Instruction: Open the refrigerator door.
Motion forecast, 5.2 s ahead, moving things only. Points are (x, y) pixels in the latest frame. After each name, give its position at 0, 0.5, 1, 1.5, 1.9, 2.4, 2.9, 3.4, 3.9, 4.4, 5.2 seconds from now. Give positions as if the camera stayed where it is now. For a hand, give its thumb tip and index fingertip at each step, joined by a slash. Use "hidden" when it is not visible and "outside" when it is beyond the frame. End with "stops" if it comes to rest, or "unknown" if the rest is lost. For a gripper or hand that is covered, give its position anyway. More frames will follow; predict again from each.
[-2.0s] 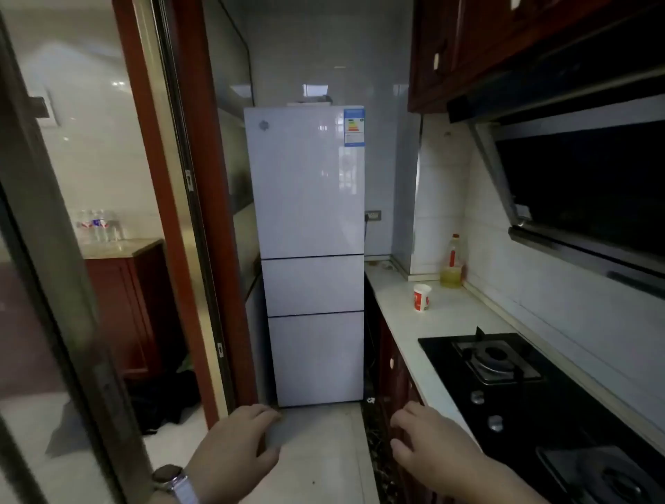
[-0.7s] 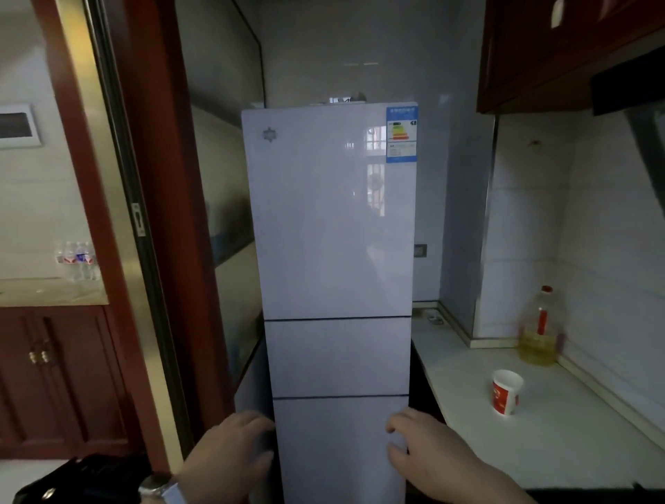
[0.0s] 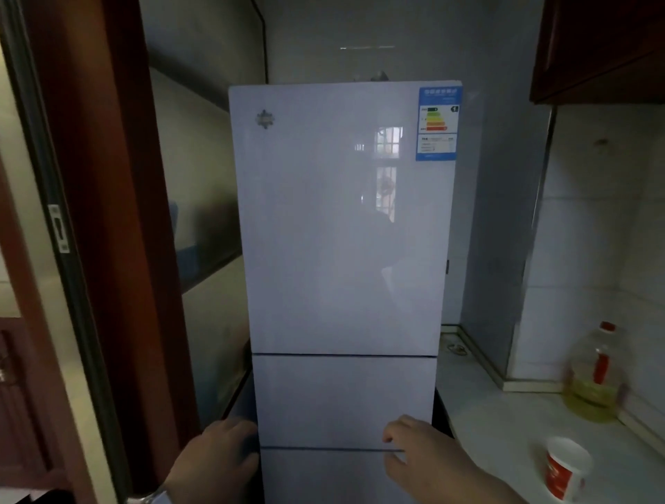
white upper refrigerator door: (344, 225) (344, 225) (344, 225) (352, 213) (359, 212) (352, 217) (349, 233) (354, 236) (385, 251) (469, 258) (517, 238)
left hand: (266, 444)/(268, 412) (264, 352)/(260, 341) (265, 275)/(252, 277) (273, 268)/(256, 274) (274, 269)/(254, 276) (265, 275)/(251, 285) (238, 258)/(253, 265) (240, 282)/(267, 288) (317, 338)/(339, 330) (504, 382)/(471, 340) (646, 391)/(616, 316)
right hand: (381, 446)/(380, 434) (322, 347)/(321, 325) (312, 305)/(309, 277) (305, 291)/(300, 264) (307, 288)/(298, 263) (305, 299)/(297, 270) (285, 307)/(282, 277) (289, 337)/(290, 295) (350, 404)/(370, 341) (530, 440)/(588, 370) outside

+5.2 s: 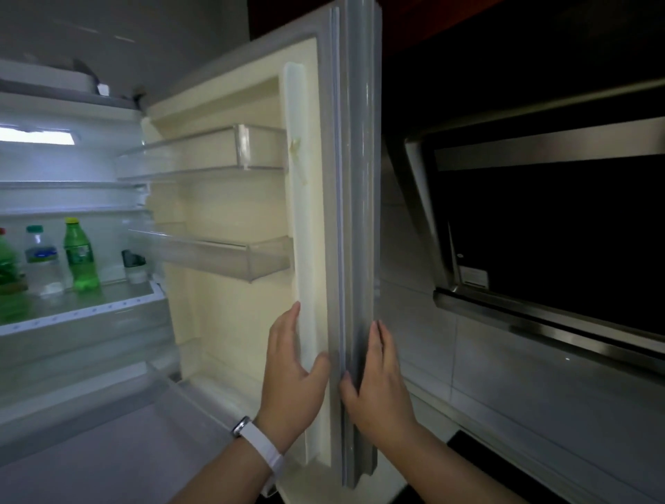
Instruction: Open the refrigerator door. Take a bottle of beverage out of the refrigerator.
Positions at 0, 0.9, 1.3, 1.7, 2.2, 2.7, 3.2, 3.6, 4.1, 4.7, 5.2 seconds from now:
white upper refrigerator door: (260, 244) (270, 245) (278, 243) stops
left hand: (322, 352)/(297, 302) (336, 341)/(318, 293) (263, 392)/(257, 344) (67, 499)/(90, 460) outside outside (31, 326)/(33, 317) (48, 276)/(45, 273) (87, 262)/(73, 259) (93, 260)/(74, 255) (92, 261)/(76, 254)
right hand: (344, 366)/(376, 317) (361, 352)/(381, 308) (318, 375)/(315, 342) (171, 430)/(170, 411) (69, 415)/(75, 406) (59, 358)/(69, 346) (65, 308)/(72, 306) (78, 285)/(81, 288) (90, 272)/(92, 276) (93, 269)/(95, 278) (96, 264)/(99, 271)

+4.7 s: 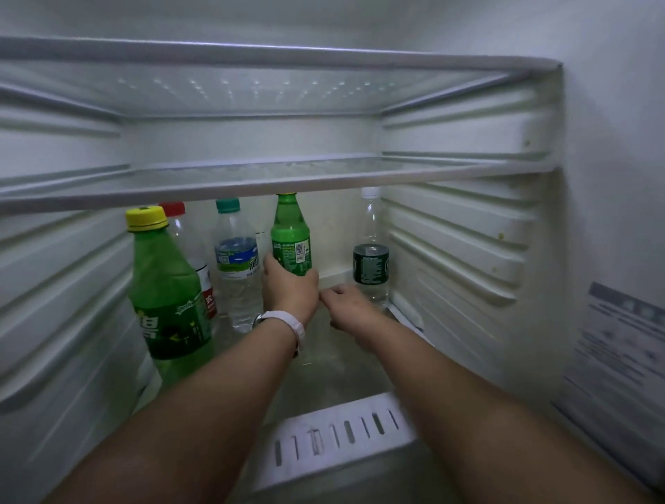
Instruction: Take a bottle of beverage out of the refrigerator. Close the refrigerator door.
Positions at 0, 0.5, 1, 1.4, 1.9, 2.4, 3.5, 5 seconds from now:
green soda bottle with yellow cap: (292, 253) (292, 261) (297, 281) (292, 310) (283, 351) outside hidden hidden
left hand: (316, 272)/(284, 255) (319, 278)/(294, 261) (329, 304)/(300, 280) (339, 347)/(299, 314) (347, 438)/(297, 380) outside unknown
right hand: (317, 290)/(316, 304) (321, 279)/(318, 287) (324, 297)/(318, 324) (322, 331)/(314, 370) (325, 399)/(309, 435) outside unknown

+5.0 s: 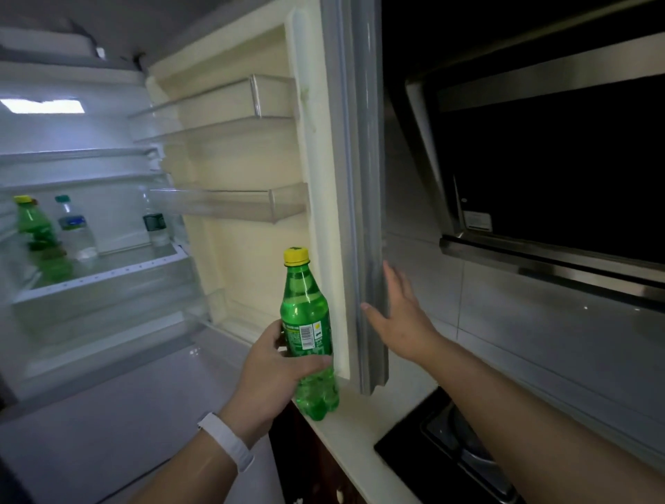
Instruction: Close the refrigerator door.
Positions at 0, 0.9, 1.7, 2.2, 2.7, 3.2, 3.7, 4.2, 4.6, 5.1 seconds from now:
white upper refrigerator door: (265, 197) (257, 216) (130, 253) (74, 239) (55, 240) (55, 246) (60, 243) (65, 243) (60, 241) (53, 240)
green soda bottle with yellow cap: (308, 334) (247, 372) outside outside outside outside outside outside outside outside
left hand: (331, 368)/(313, 331) (280, 402)/(258, 365) outside/(14, 476) outside outside outside outside outside outside outside
right hand: (361, 303)/(385, 259) (320, 352)/(328, 294) (126, 428)/(113, 372) outside outside outside outside outside outside outside

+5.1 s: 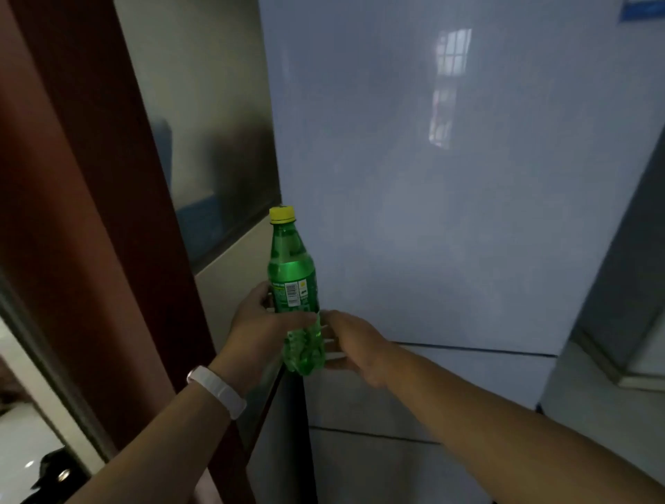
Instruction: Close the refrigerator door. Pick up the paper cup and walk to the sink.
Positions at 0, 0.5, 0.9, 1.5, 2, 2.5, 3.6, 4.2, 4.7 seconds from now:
green soda bottle with yellow cap: (294, 292) (372, 335) (491, 347) outside outside outside outside outside outside
left hand: (318, 324)/(301, 290) (384, 370)/(377, 331) (508, 389)/(496, 349) outside outside outside outside outside outside
right hand: (316, 312)/(307, 326) (391, 363)/(373, 375) (507, 381)/(484, 387) outside/(657, 421) outside outside outside outside outside

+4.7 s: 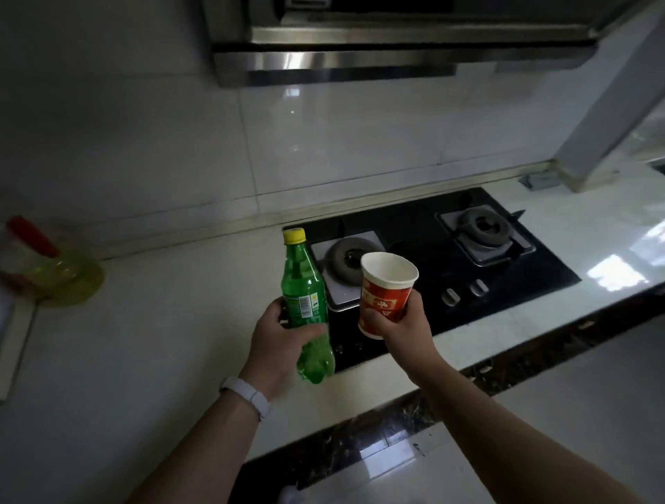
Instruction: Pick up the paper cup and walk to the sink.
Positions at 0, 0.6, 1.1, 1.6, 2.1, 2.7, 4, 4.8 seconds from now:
green soda bottle with yellow cap: (306, 306) (550, 317) outside outside outside outside outside outside
red and white paper cup: (386, 294) (621, 340) outside outside outside outside outside outside
left hand: (325, 327)/(310, 304) (568, 350)/(551, 314) outside outside outside outside outside outside
right hand: (368, 315)/(391, 288) (615, 357)/(643, 333) outside outside outside outside outside outside

